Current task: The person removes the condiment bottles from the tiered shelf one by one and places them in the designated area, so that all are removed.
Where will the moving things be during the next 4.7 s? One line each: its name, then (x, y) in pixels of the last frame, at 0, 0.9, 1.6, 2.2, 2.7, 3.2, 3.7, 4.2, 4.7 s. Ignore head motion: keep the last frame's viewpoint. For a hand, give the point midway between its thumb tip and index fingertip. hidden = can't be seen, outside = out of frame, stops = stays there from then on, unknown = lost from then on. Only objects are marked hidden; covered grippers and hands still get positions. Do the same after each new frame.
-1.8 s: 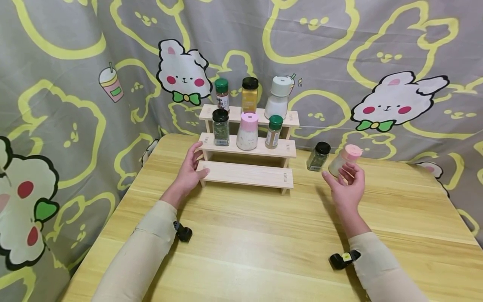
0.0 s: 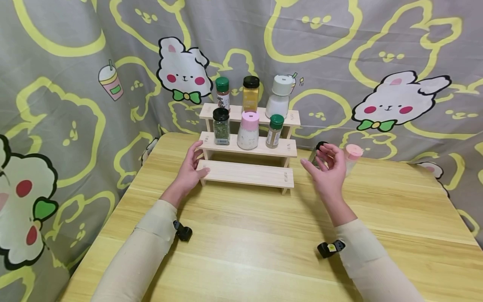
small green-capped spice jar: (275, 131) (275, 131) (275, 131) (275, 131) (275, 130) (275, 131) (276, 134) (282, 138) (289, 143)
right hand: (315, 152) (301, 141) (286, 135) (277, 130) (275, 129) (276, 129) (277, 133) (283, 137) (291, 142)

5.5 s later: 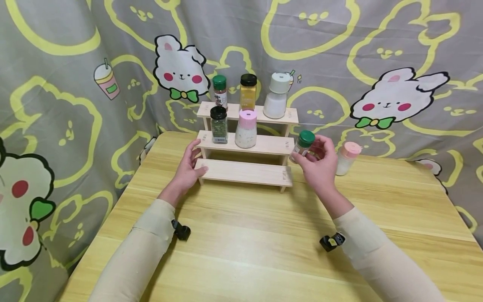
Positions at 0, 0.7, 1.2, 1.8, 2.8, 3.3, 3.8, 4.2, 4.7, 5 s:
small green-capped spice jar: (303, 146) (320, 154) (334, 161) (352, 167) (376, 165) (375, 164) (373, 162) stops
right hand: (303, 146) (322, 154) (335, 160) (353, 165) (379, 164) (379, 162) (377, 161) stops

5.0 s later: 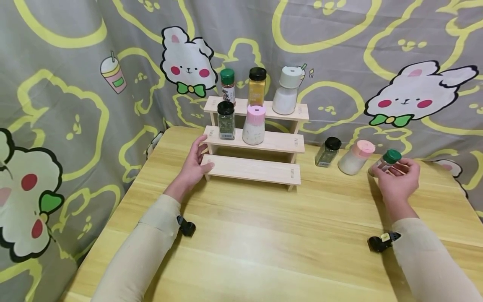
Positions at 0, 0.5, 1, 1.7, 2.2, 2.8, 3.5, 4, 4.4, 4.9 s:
right hand: (389, 163) (390, 173) (388, 178) (381, 177) (367, 173) (350, 163) (325, 150) (301, 143) (282, 136) (268, 128)

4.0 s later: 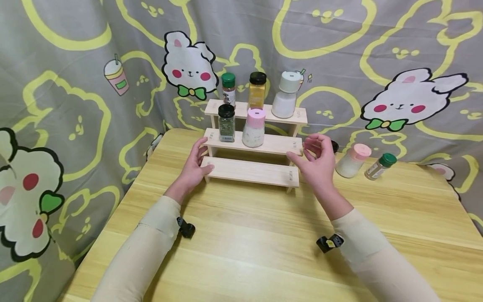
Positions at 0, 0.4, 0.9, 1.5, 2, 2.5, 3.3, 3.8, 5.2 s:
glass shaker with lilac-pink cap: (254, 128) (254, 128) (254, 128) (254, 128) (254, 128) (256, 128) (264, 136) (274, 140) (298, 162)
right hand: (300, 145) (281, 138) (267, 131) (254, 126) (253, 125) (255, 125) (264, 134) (273, 139) (299, 158)

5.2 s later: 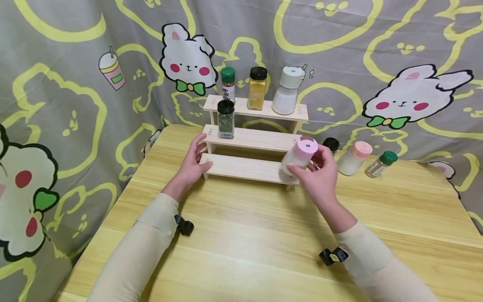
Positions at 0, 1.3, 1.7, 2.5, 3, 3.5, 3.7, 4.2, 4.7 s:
glass shaker with lilac-pink cap: (299, 159) (326, 169) (328, 172) stops
right hand: (300, 156) (327, 166) (329, 169) (329, 174) (329, 174) (330, 176) (331, 177) (333, 187) (330, 196)

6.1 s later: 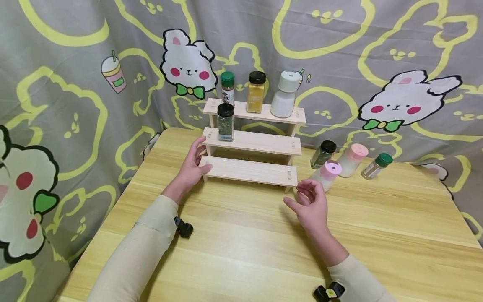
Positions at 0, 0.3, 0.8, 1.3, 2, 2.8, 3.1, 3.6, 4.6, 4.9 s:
right hand: (295, 191) (296, 191) (295, 185) (284, 174) (266, 158) (244, 139) (237, 131) (229, 123) (225, 120) (224, 120)

